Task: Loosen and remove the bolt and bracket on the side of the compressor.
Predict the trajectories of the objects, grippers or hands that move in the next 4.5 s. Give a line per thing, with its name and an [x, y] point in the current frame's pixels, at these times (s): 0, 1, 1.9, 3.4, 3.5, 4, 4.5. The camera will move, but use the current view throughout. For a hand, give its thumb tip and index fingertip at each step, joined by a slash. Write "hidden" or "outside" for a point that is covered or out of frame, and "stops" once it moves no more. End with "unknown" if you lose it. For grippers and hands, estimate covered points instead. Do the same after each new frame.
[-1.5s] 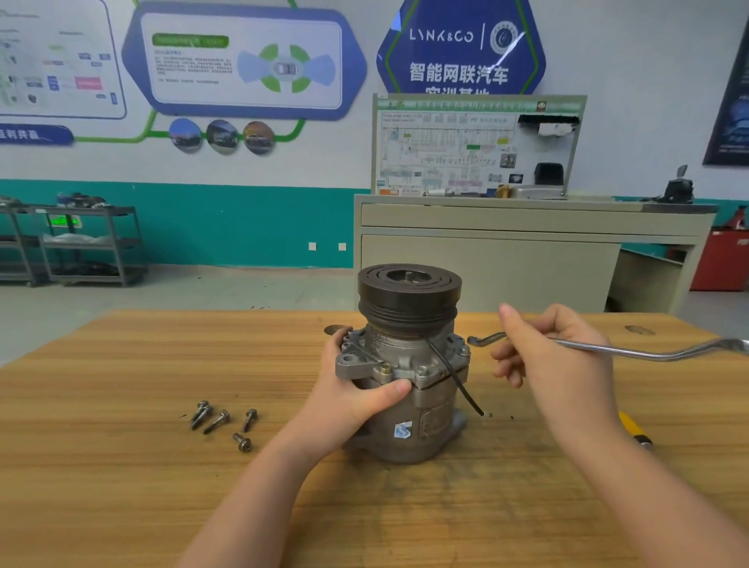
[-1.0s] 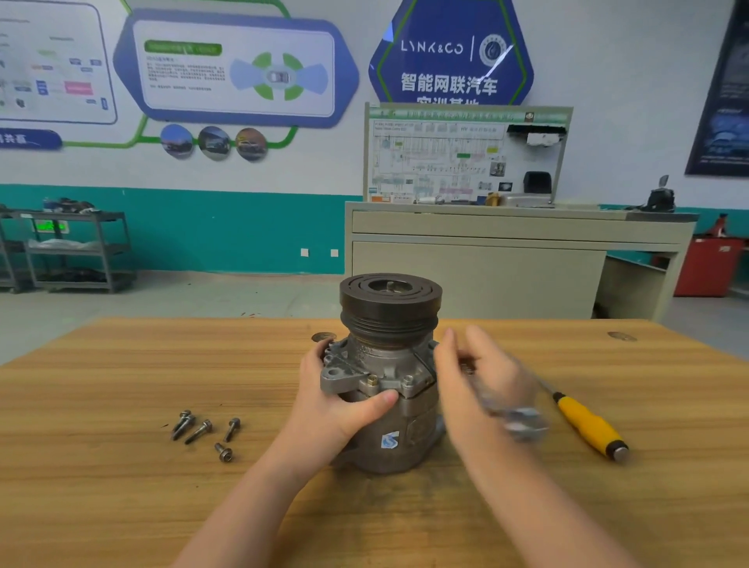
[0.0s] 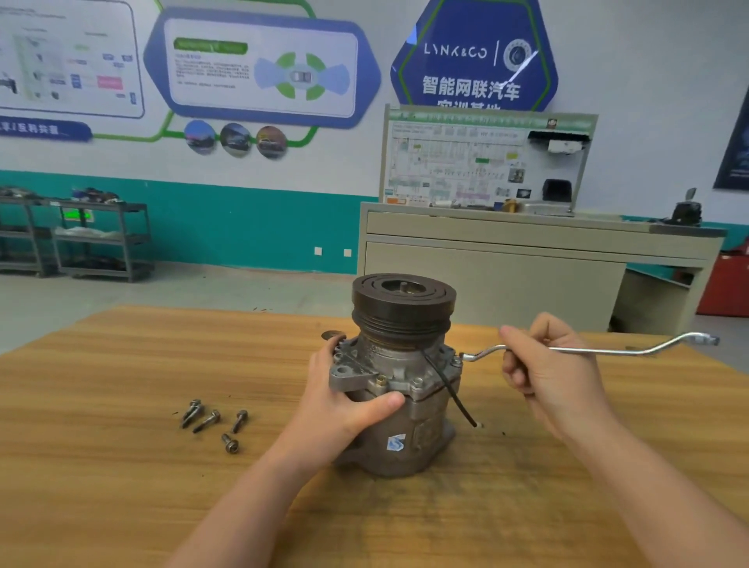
silver offset ring wrench: [585, 351] [581, 365] [546, 401] [559, 411] [571, 358] [566, 351] [521, 377]
left hand: [409, 398]/[348, 328] [407, 402]/[357, 338] [406, 407]/[360, 337] [405, 405]/[354, 332] stops
right hand: [500, 325]/[534, 351] [489, 331]/[518, 357] [472, 336]/[497, 381] [476, 342]/[497, 378] [485, 333]/[518, 347] [494, 325]/[533, 350] [467, 331]/[494, 368]

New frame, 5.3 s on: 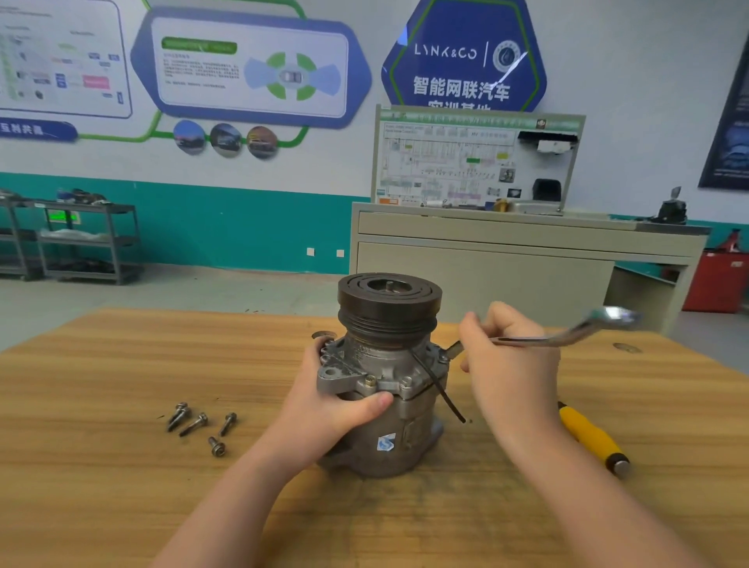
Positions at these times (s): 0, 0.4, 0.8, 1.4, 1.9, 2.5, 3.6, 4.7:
silver offset ring wrench: [527, 342] [443, 403] [519, 337] [510, 384] [572, 377] [501, 382] [532, 346] [523, 333]
left hand: [397, 406]/[347, 337] [398, 408]/[343, 334] [389, 402]/[340, 329] [388, 401]/[344, 326] [392, 397]/[344, 328] [417, 407]/[337, 337] stops
right hand: [470, 313]/[481, 351] [432, 359]/[443, 388] [470, 325]/[493, 340] [430, 360]/[454, 350] [535, 304]/[464, 325] [464, 301]/[438, 349] [478, 332]/[466, 329] [489, 319]/[474, 325]

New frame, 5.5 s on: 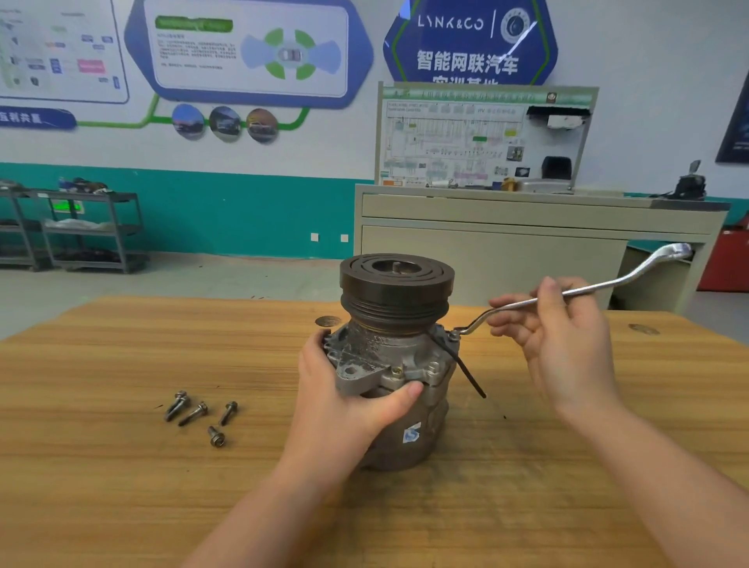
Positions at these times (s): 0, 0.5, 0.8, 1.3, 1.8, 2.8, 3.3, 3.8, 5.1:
silver offset ring wrench: [568, 294] [562, 314] [446, 361] [497, 309] [558, 280] [518, 292] [491, 359] [574, 331] [480, 278]
right hand: [546, 278]/[535, 289] [523, 294]/[508, 304] [430, 339]/[437, 338] [497, 297]/[483, 301] [531, 274]/[517, 283] [510, 284]/[500, 284] [462, 340]/[454, 334] [555, 306]/[540, 313] [471, 263]/[471, 269]

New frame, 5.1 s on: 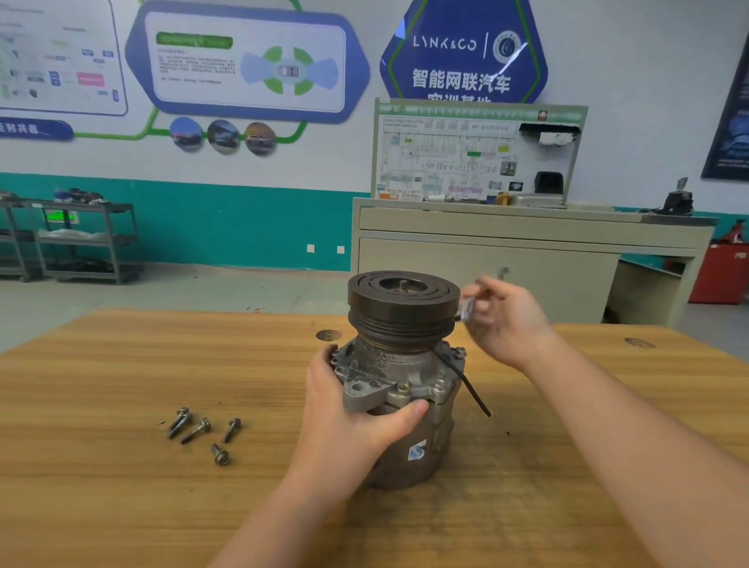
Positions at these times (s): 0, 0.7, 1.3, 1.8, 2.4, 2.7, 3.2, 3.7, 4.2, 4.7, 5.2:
silver offset ring wrench: [482, 295] [542, 367] [503, 380] [493, 312] [565, 316] [566, 311] [582, 351] [524, 309] [541, 368] [525, 333] [589, 330]
left hand: [431, 419]/[341, 333] [432, 418]/[342, 334] [432, 419]/[343, 331] [430, 419]/[341, 328] [429, 417]/[342, 327] [431, 421]/[340, 332] [432, 419]/[339, 333] [430, 416]/[343, 335] [432, 417]/[346, 340] [427, 409]/[344, 330] [417, 413]/[351, 331]
right hand: [472, 280]/[474, 286] [502, 342]/[487, 330] [470, 350]/[467, 340] [480, 304]/[488, 306] [552, 304]/[540, 314] [529, 298]/[528, 304] [536, 336]/[550, 331] [514, 302]/[512, 302] [489, 336]/[478, 338] [520, 324]/[515, 325] [555, 314]/[546, 321]

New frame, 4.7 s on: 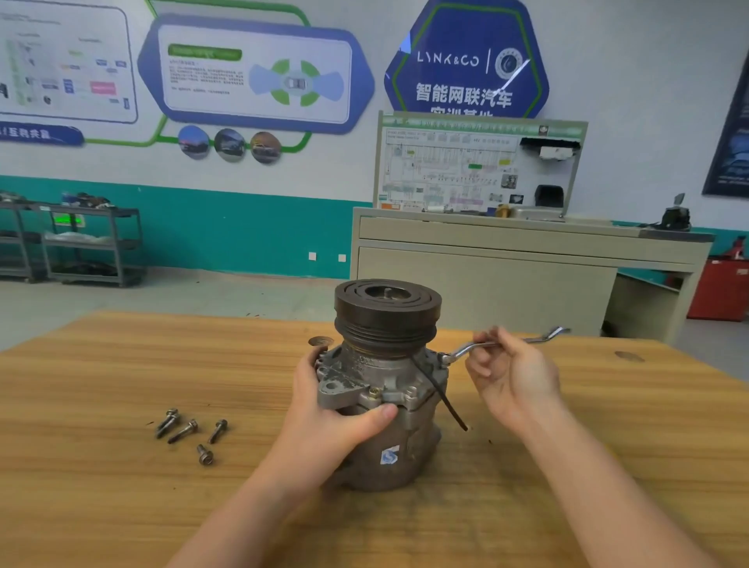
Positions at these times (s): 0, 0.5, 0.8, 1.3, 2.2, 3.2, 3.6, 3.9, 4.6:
silver offset ring wrench: [506, 342] [559, 339] [461, 402] [543, 347] [562, 362] [513, 344] [558, 338] [522, 388] [561, 337]
left hand: [403, 413]/[329, 335] [393, 417]/[335, 337] [395, 419]/[336, 339] [397, 419]/[336, 338] [394, 415]/[335, 336] [410, 429]/[346, 338] [411, 424]/[339, 344] [406, 429]/[338, 342] [401, 426]/[340, 343]
right hand: [501, 333]/[495, 334] [528, 323]/[519, 331] [442, 370]/[434, 365] [532, 334]/[523, 330] [536, 337]/[521, 346] [515, 329]/[505, 335] [539, 325]/[530, 331] [483, 361]/[470, 356] [547, 321]/[537, 325]

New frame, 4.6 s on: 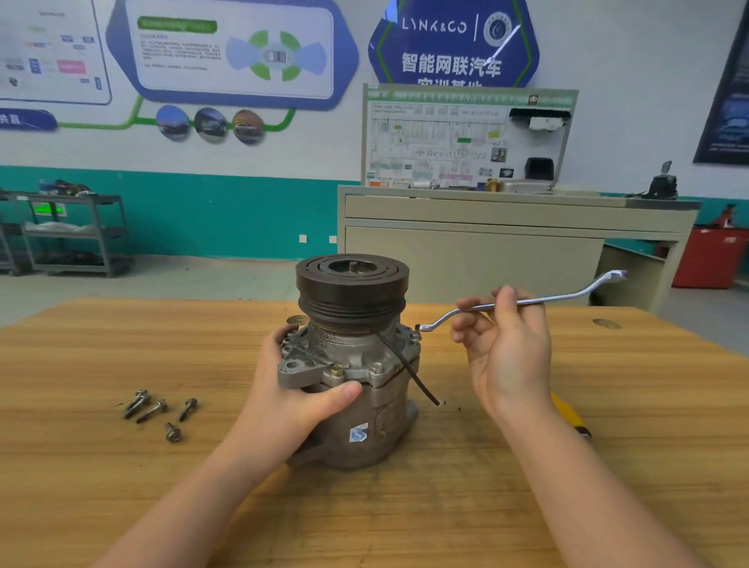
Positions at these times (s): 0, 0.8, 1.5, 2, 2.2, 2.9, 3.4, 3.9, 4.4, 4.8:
silver offset ring wrench: [521, 302] [488, 310] [517, 317] [434, 355] [505, 330] [483, 312] [541, 299] [459, 323] [495, 312] [480, 319]
right hand: [508, 287]/[497, 291] [482, 298]/[474, 298] [466, 298]/[456, 301] [403, 327]/[404, 333] [466, 304]/[449, 318] [481, 299]/[469, 301] [511, 279]/[502, 284] [415, 311]/[413, 318] [489, 299]/[472, 303] [433, 307]/[433, 318]

